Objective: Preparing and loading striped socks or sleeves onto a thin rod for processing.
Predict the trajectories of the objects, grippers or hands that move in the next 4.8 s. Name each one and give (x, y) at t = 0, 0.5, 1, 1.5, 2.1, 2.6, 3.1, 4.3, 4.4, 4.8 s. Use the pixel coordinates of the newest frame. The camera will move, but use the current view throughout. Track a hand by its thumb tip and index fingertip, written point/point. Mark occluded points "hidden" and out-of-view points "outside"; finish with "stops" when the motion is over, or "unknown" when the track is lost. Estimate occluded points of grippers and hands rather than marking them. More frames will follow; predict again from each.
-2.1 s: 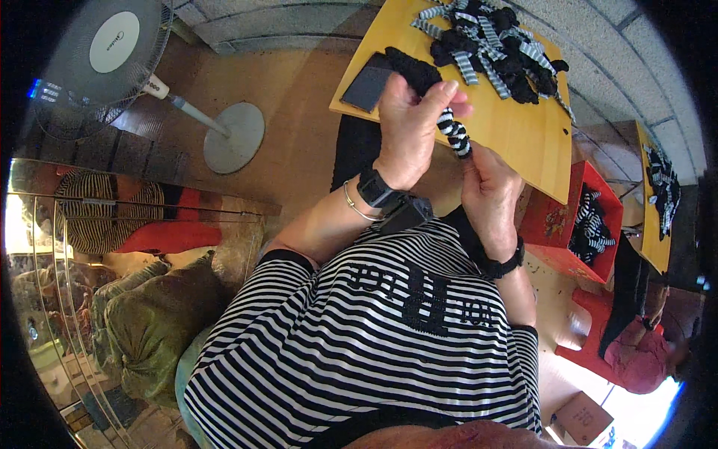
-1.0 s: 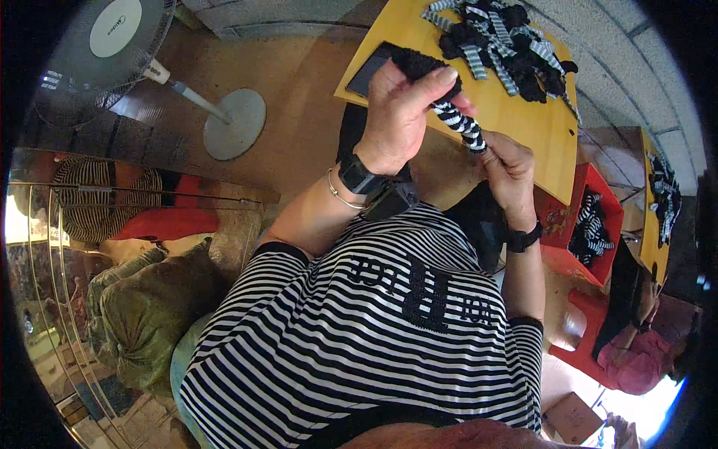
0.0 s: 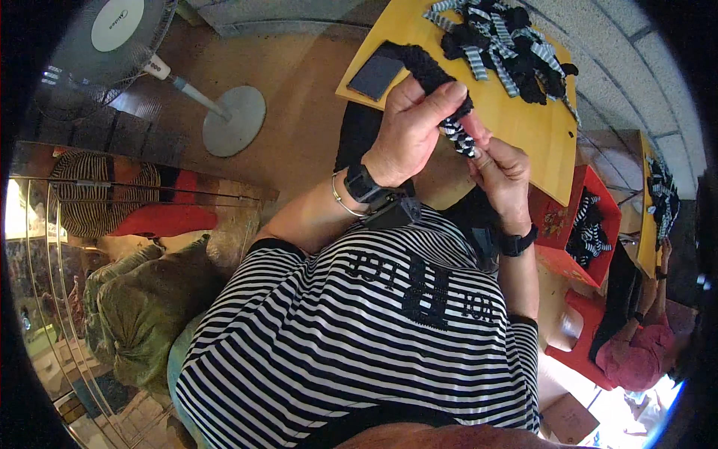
black-and-white striped sock: (447, 103) (436, 107) (431, 95) (456, 88) (449, 83) (448, 80) (446, 81) (496, 139) (491, 139) (549, 159)
thin black rod with gold band: hidden hidden hidden (466, 180) (466, 179) (467, 178) hidden (508, 128) (508, 125) (570, 162)
left hand: (453, 85)/(469, 105) (431, 66)/(443, 67) (412, 53)/(432, 55) (438, 66)/(434, 65) (431, 50)/(426, 41) (427, 53)/(426, 44) (421, 35)/(434, 33) (495, 115)/(492, 117) (489, 114)/(482, 114) (505, 128)/(507, 120)
right hand: (471, 149)/(463, 149) (466, 148)/(463, 152) (468, 150)/(459, 153) (461, 151)/(448, 152) (467, 152)/(455, 152) (462, 141)/(446, 145) (461, 146)/(452, 143) (493, 156)/(493, 147) (490, 162)/(487, 165) (551, 180)/(546, 182)

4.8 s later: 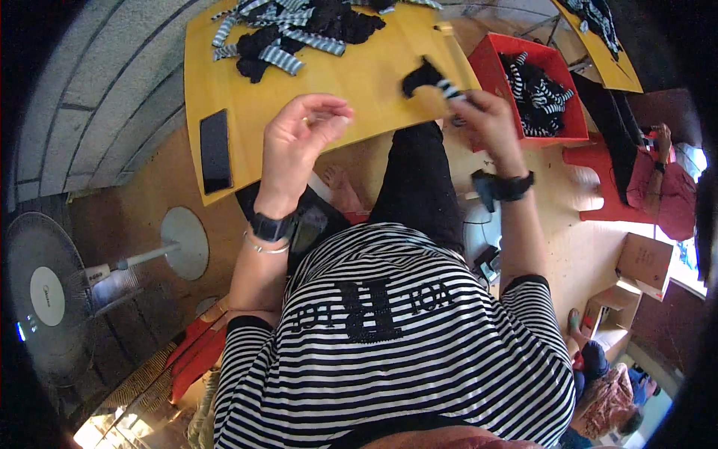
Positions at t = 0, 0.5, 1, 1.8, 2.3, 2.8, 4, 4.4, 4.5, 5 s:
black-and-white striped sock: hidden hidden outside (321, 19) (300, 143) (331, 142) (349, 132) (353, 131) (362, 132) (335, 142)
thin black rod with gold band: (461, 65) hidden hidden outside (320, 77) (320, 101) (330, 111) (319, 125) (323, 121) (326, 105)
left hand: (342, 119)/(340, 106) (145, 128)/(155, 159) (133, 116)/(141, 128) (257, 267)/(254, 240) (288, 146)/(286, 143) (315, 148)/(326, 143) (351, 149)/(339, 151) (352, 151)/(349, 143) (350, 152)/(353, 147) (330, 151)/(330, 148)
right hand: (454, 102)/(452, 106) (492, 36)/(490, 34) (370, 2)/(376, 4) (347, 19)/(347, 11) (326, 142)/(327, 130) (340, 145)/(342, 139) (359, 155)/(360, 152) (364, 159)/(369, 147) (361, 161)/(364, 152) (355, 143)/(357, 136)

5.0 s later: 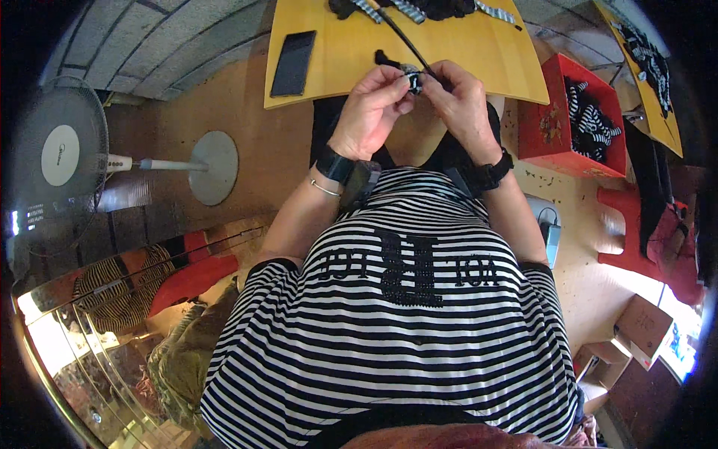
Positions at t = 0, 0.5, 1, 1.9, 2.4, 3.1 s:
black-and-white striped sock: (408, 75) (410, 85) (390, 77) (385, 53) (388, 62) (380, 85)
thin black rod with gold band: (408, 44) (397, 46) (384, 32) (380, 21) (389, 29) (393, 39)
left hand: (403, 79)/(404, 76) (396, 81)/(401, 80) (377, 82)/(378, 75) (377, 61)/(373, 53) (379, 72)/(373, 66) (365, 98)/(367, 88)
right hand: (425, 82)/(428, 79) (424, 88)/(428, 83) (404, 82)/(404, 81) (399, 64)/(400, 68) (401, 69)/(400, 74) (391, 74)/(387, 79)

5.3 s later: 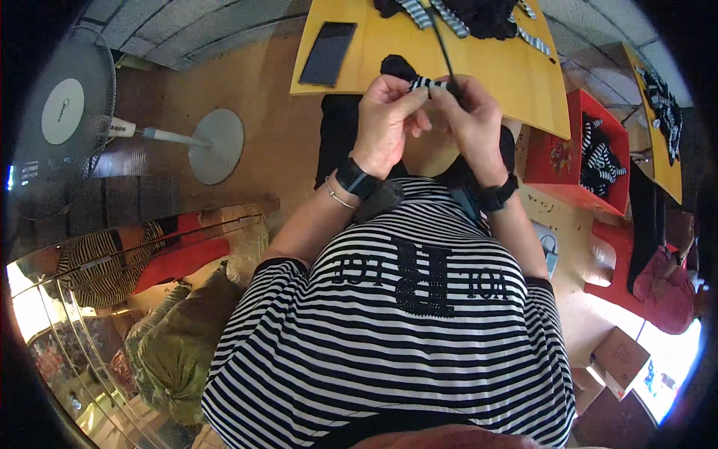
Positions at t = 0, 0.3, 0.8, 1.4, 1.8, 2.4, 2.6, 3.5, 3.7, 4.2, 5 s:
black-and-white striped sock: (413, 80) (426, 104) (342, 52) (344, 38) (331, 33) (323, 43) (324, 43) (332, 35) (312, 36) (333, 46) (312, 49)
thin black rod with gold band: (443, 52) (415, 39) (417, 90) (396, 84) (386, 76) (381, 85) (378, 82) (379, 78) (379, 76) (392, 88) (385, 89)
left hand: (417, 91)/(405, 89) (415, 72)/(419, 76) (320, 39)/(361, 37) (330, 35)/(366, 41) (332, 19)/(359, 19) (325, 27)/(348, 47) (338, 33)/(358, 55) (336, 31)/(373, 45) (297, 25)/(330, 29) (326, 36)/(367, 48) (313, 40)/(351, 53)
right hand: (440, 88)/(439, 86) (447, 84)/(442, 82) (463, 135)/(448, 104) (440, 131)/(416, 91) (424, 115)/(408, 90) (412, 114)/(400, 94) (404, 106)/(398, 97) (393, 74)/(386, 71) (403, 106)/(401, 104) (399, 99)/(393, 100) (400, 108)/(395, 106)

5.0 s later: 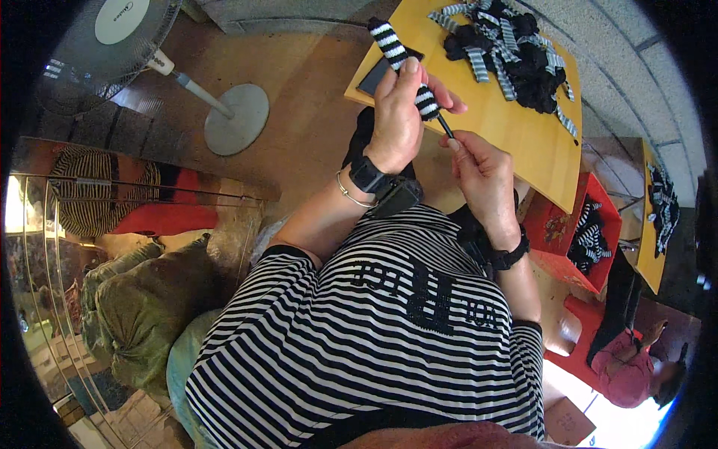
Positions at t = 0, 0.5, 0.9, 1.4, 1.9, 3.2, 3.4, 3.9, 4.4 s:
black-and-white striped sock: (404, 67) (407, 78) (402, 73) (404, 79) (415, 72) (431, 84) (425, 82) (433, 97) (428, 91)
left hand: (409, 61)/(434, 85) (392, 50)/(413, 57) (381, 47)/(407, 59) (396, 58)/(414, 70) (407, 62)/(431, 63) (433, 66)/(448, 76) (415, 53)/(434, 61) (404, 46)/(432, 69) (376, 38)/(423, 60)
right hand: (451, 147)/(447, 143) (440, 138)/(435, 134) (452, 153)/(446, 148) (439, 143)/(439, 139) (444, 126)/(443, 129) (460, 128)/(454, 132) (452, 127)/(439, 129) (470, 134)/(462, 133) (463, 140)/(450, 142)

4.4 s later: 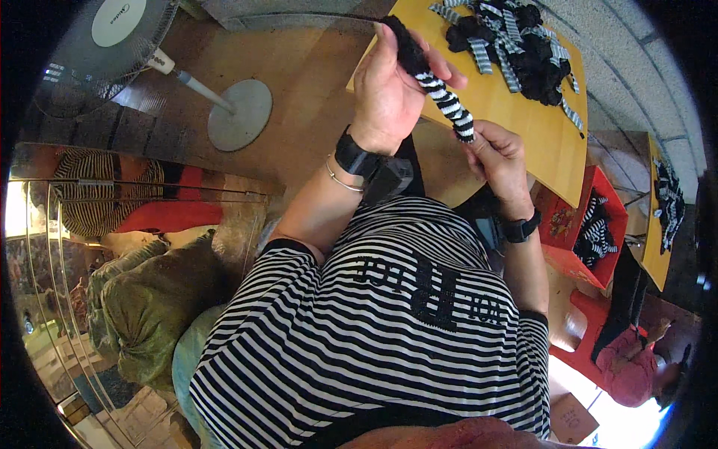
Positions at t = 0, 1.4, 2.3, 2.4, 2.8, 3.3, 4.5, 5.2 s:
black-and-white striped sock: (430, 82) (442, 80) (467, 70) (462, 68) (464, 74) (472, 76) (447, 87) (461, 76)
left hand: (374, 29)/(424, 50) (414, 42)/(434, 50) (452, 59)/(445, 52) (440, 52)/(437, 45) (440, 60)/(439, 48) (445, 53)/(454, 61) (430, 47)/(444, 57) (433, 52)/(449, 54)
right hand: (466, 132)/(453, 134) (462, 139)/(447, 144) (467, 129)/(454, 133) (470, 131)/(456, 136) (483, 134)/(484, 125) (484, 139)/(480, 133) (483, 141)/(483, 133) (475, 135)/(465, 136)

